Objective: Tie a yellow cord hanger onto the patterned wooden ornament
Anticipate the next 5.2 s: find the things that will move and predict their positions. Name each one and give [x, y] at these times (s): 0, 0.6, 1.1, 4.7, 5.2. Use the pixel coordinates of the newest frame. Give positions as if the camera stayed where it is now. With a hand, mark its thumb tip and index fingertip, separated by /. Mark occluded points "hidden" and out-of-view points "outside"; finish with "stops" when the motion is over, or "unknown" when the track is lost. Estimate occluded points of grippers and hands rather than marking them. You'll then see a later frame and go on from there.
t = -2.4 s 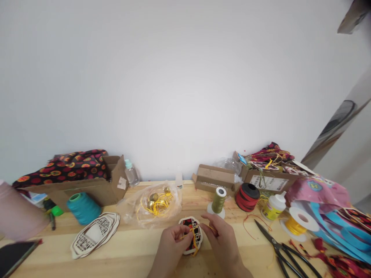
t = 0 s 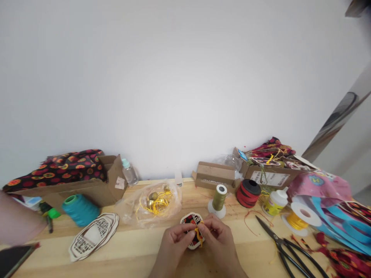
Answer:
right hand: [200, 224]/[197, 232] [199, 224]/[198, 232] [200, 227]/[198, 218] [194, 241]/[191, 230] [199, 226]/[190, 220]

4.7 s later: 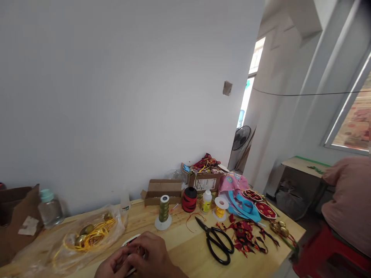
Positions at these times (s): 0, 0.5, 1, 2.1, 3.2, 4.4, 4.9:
right hand: [133, 254]/[131, 246] [141, 239]/[133, 240] [138, 246]/[137, 251] [151, 228]/[152, 241] [148, 237]/[149, 252] [139, 256]/[138, 252] [141, 252]/[134, 251]

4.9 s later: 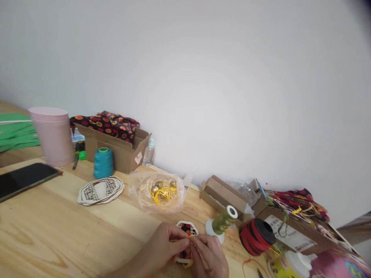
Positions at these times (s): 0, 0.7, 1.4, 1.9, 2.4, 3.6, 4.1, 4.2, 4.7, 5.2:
yellow cord: [191, 239] [191, 238] [192, 243] [192, 249] [190, 243] [192, 250] [190, 250] [191, 251] [194, 250] [194, 250]
left hand: [192, 242]/[193, 254] [188, 239]/[188, 238] [192, 246]/[193, 226] [193, 251]/[193, 228] [188, 235]/[188, 220] [196, 250]/[197, 249] [196, 253]/[192, 253] [197, 254]/[191, 255] [198, 258]/[192, 260] [196, 257]/[193, 257]
right hand: [193, 246]/[189, 239] [193, 245]/[189, 237] [196, 246]/[192, 242] [192, 251]/[192, 258] [207, 250]/[200, 254] [208, 245]/[205, 245] [208, 249]/[204, 248] [209, 248]/[206, 247] [219, 243]/[215, 242] [212, 244]/[211, 238]

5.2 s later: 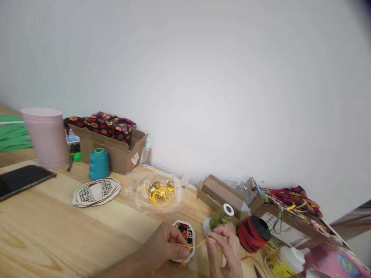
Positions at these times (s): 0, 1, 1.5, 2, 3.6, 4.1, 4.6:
left hand: [193, 254]/[190, 255] [189, 242]/[186, 257] [192, 241]/[187, 255] [190, 239]/[190, 249] [185, 245]/[189, 246] [186, 245]/[186, 249] [187, 241]/[186, 243]
right hand: [208, 241]/[208, 235] [196, 244]/[192, 249] [196, 245]/[193, 248] [197, 242]/[194, 247] unknown

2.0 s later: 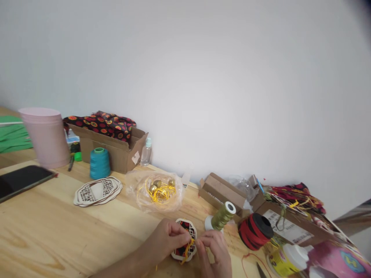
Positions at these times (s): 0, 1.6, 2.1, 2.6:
left hand: [192, 238]/[192, 247] [187, 243]/[191, 244] [188, 243]/[188, 247] [189, 240]/[188, 241]

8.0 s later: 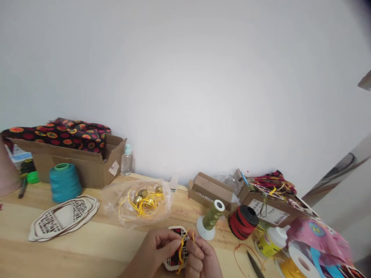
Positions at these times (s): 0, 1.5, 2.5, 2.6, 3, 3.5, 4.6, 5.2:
yellow cord: [181, 249] [177, 242] stops
left hand: [183, 241]/[184, 246] [180, 239]/[179, 253] stops
right hand: [196, 238]/[194, 246] [175, 246]/[170, 234] [178, 248]/[172, 238] [178, 247]/[172, 239] [180, 242]/[174, 240] [178, 244]/[173, 234] [181, 247]/[173, 235] [181, 247]/[172, 236]

